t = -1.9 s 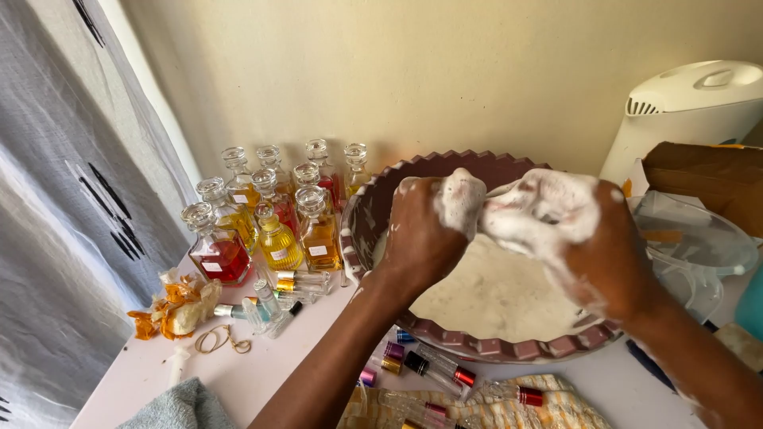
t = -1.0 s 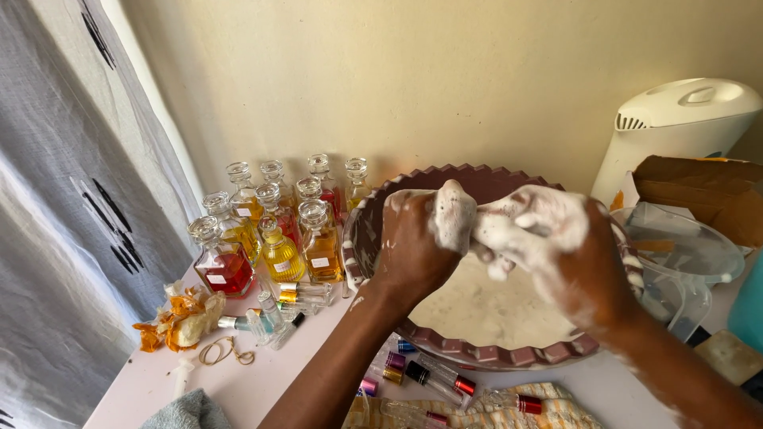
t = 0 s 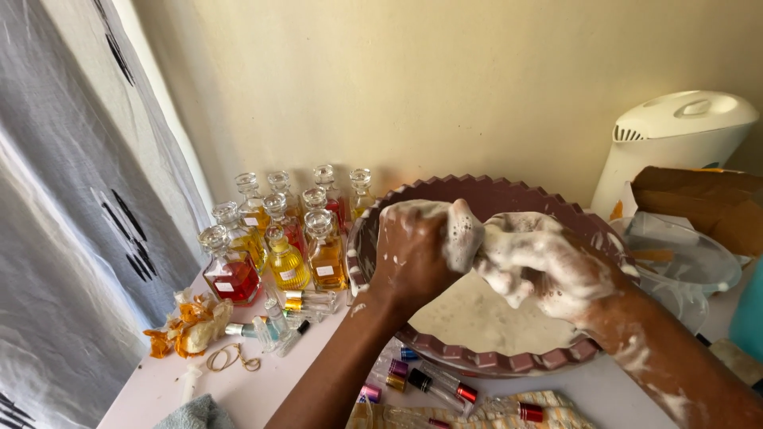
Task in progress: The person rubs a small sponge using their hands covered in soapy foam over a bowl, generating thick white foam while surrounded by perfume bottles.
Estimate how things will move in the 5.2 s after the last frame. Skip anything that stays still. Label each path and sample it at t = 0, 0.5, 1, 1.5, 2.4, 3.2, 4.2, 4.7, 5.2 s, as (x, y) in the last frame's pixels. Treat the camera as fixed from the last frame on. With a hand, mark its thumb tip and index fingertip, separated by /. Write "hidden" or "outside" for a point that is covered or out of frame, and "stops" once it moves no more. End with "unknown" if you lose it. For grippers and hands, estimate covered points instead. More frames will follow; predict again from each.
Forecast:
small yellow and green sponge: (501, 248) (490, 232) (492, 220) (494, 199) (510, 269) (495, 198) (479, 190) (489, 188) (498, 230)
small glass roller bottle with green cap: (466, 228) (468, 232) (458, 224) (461, 207) (451, 223) (427, 202) (484, 206) (486, 206) (461, 186)
left hand: (466, 247)/(457, 221) (460, 223)/(446, 217) (471, 191)/(453, 235) (468, 199)/(472, 229) (473, 234)/(466, 227) (452, 171)/(466, 206) (477, 206)/(486, 201) (478, 208)/(484, 202) (454, 186)/(470, 181)
right hand: (495, 252)/(489, 259) (500, 245)/(481, 237) (519, 220)/(493, 207) (498, 215)/(498, 191) (526, 289)/(518, 275) (481, 234)/(498, 211) (491, 214)/(495, 183) (495, 218)/(509, 197) (512, 240)/(508, 230)

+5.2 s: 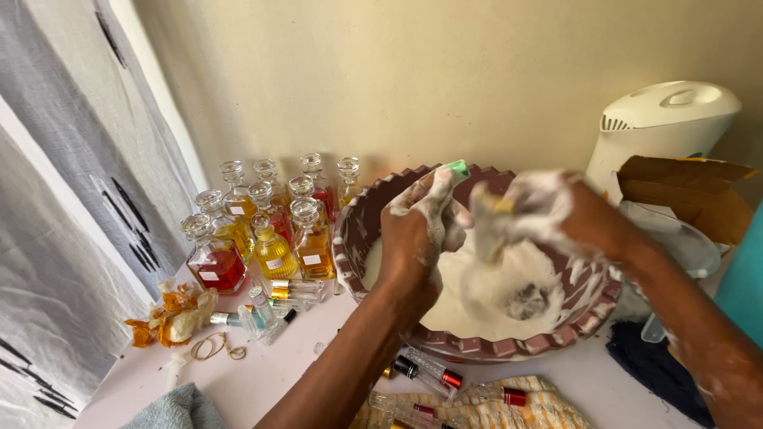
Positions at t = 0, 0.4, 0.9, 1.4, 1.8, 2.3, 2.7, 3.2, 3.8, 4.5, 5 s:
small yellow and green sponge: (489, 218) (469, 166) (484, 172) (479, 169) (472, 172) (479, 180) (471, 167) (470, 183) (470, 186) (472, 177) (474, 180)
small glass roller bottle with green cap: (453, 173) (459, 197) (497, 197) (473, 198) (472, 187) (482, 194) (453, 177) hidden hidden hidden hidden
left hand: (446, 173)/(462, 168) (463, 184)/(480, 184) (495, 194)/(490, 185) (472, 202)/(481, 178) (465, 198)/(479, 199) (469, 202)/(480, 222) (435, 185)/(457, 202) (457, 210)/(457, 187) (481, 219)/(485, 213) (465, 173)/(478, 181) (462, 185)/(475, 186)
right hand: (503, 228)/(499, 219) (500, 194)/(494, 192) (513, 179)/(511, 212) (499, 191)/(496, 165) (486, 170)/(484, 210) (499, 185)/(484, 194) (493, 195)/(484, 197) (493, 208)/(490, 175) (494, 189)/(489, 181) (485, 211)/(491, 180) (472, 188)/(478, 187)

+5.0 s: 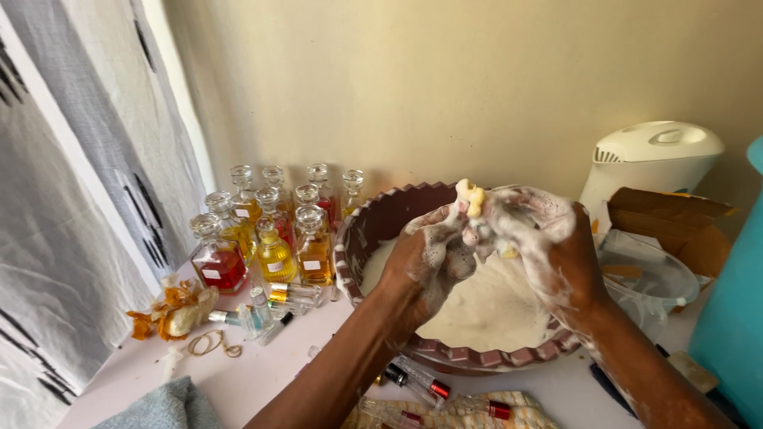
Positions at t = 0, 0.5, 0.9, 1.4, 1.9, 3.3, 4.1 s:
small yellow and green sponge: (475, 201) (458, 198) (487, 227) (483, 203) (480, 206) (490, 198) (498, 223)
small glass roller bottle with green cap: hidden hidden (455, 212) (454, 195) hidden hidden hidden
left hand: (463, 205)/(475, 207) (448, 221)/(464, 209) (446, 206)/(460, 210) (444, 201)/(446, 204) (465, 208)/(471, 223) (476, 224)/(479, 219) (484, 237)/(492, 252)
right hand: (472, 209)/(479, 208) (464, 227)/(469, 200) (499, 228)/(495, 223) (500, 217)/(502, 197) (498, 232)/(501, 210) (510, 190)/(486, 215) (492, 205)/(489, 206)

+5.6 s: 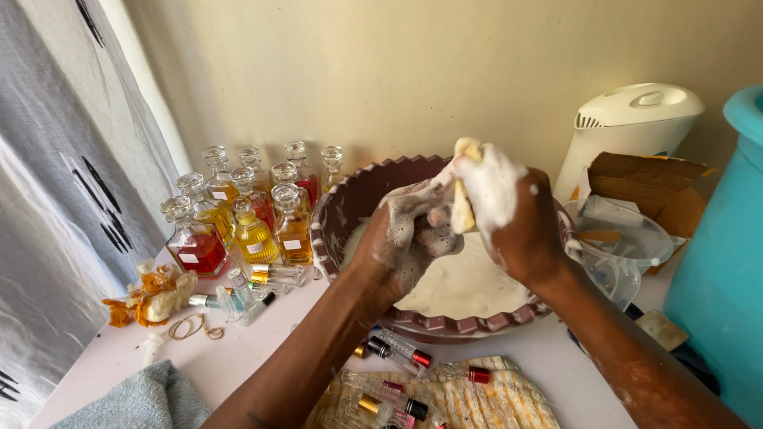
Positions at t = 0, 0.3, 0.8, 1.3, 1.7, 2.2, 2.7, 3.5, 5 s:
small yellow and green sponge: (465, 188) (490, 176) (464, 211) (482, 172) (453, 174) (468, 190) (483, 179) (477, 180) (452, 194)
small glass roller bottle with green cap: hidden (472, 185) (422, 166) (451, 175) hidden hidden hidden (470, 185) (436, 190)
left hand: (448, 191)/(456, 190) (472, 206)/(474, 189) (420, 156)/(428, 178) (445, 169)/(452, 179) (447, 191)/(455, 172) (449, 197)/(456, 215) (455, 196)/(474, 189) (454, 210)/(469, 193) (428, 192)/(447, 182)
right hand: (456, 168)/(465, 178) (484, 145)/(459, 159) (442, 184)/(452, 175) (470, 199)/(475, 144) (467, 187)/(448, 186) (459, 176)/(455, 164) (486, 167)/(468, 186) (487, 146)/(464, 194) (444, 192)/(454, 180)

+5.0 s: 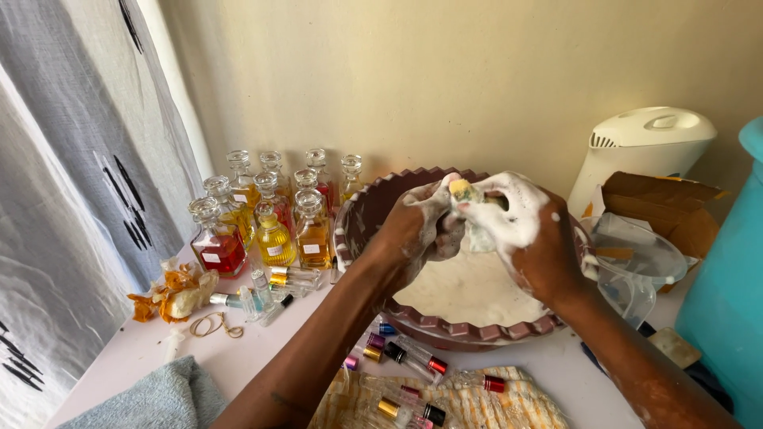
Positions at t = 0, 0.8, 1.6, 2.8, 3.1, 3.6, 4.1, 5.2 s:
small yellow and green sponge: (470, 205) (480, 203) (511, 177) (486, 186) (454, 195) (480, 201) (499, 191) (502, 207)
small glass roller bottle with green cap: (454, 200) (459, 199) (464, 177) (477, 201) (477, 197) (476, 191) (475, 184) hidden
left hand: (446, 202)/(465, 193) (446, 193)/(458, 190) (458, 189)/(466, 177) (482, 218)/(478, 209) (453, 209)/(458, 198) (464, 217)/(477, 217) (457, 198)/(471, 197) (504, 263)/(498, 258)
right hand: (463, 203)/(472, 192) (485, 182)/(483, 186) (515, 169)/(528, 135) (535, 195)/(507, 163) (479, 202)/(468, 180) (526, 229)/(531, 213) (508, 173)/(494, 172) (510, 175)/(505, 181)

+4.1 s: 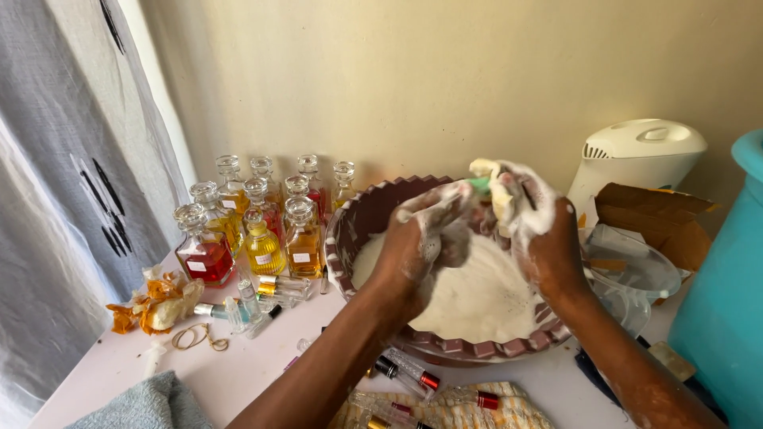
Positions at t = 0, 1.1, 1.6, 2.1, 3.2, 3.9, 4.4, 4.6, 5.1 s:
small yellow and green sponge: (497, 193) (500, 209) (511, 189) (487, 214) (512, 218) (504, 211) (519, 188) (499, 208) (482, 206)
small glass roller bottle with green cap: (475, 186) hidden (493, 188) hidden (495, 219) (475, 216) (457, 191) (454, 189) (462, 207)
left hand: (456, 199)/(470, 199) (502, 264)/(496, 259) (491, 237)/(497, 209) (462, 220)/(478, 213) (479, 220)/(493, 224) (457, 208)/(482, 212) (459, 203)/(461, 201) (475, 206)/(464, 196) (487, 223)/(478, 208)
right hand: (506, 176)/(492, 174) (508, 177)/(503, 184) (507, 217)/(525, 191) (483, 217)/(483, 183) (519, 199)/(512, 202) (516, 177)/(499, 176) (508, 185)/(529, 151) (505, 215)/(509, 192) (500, 188)/(497, 177)

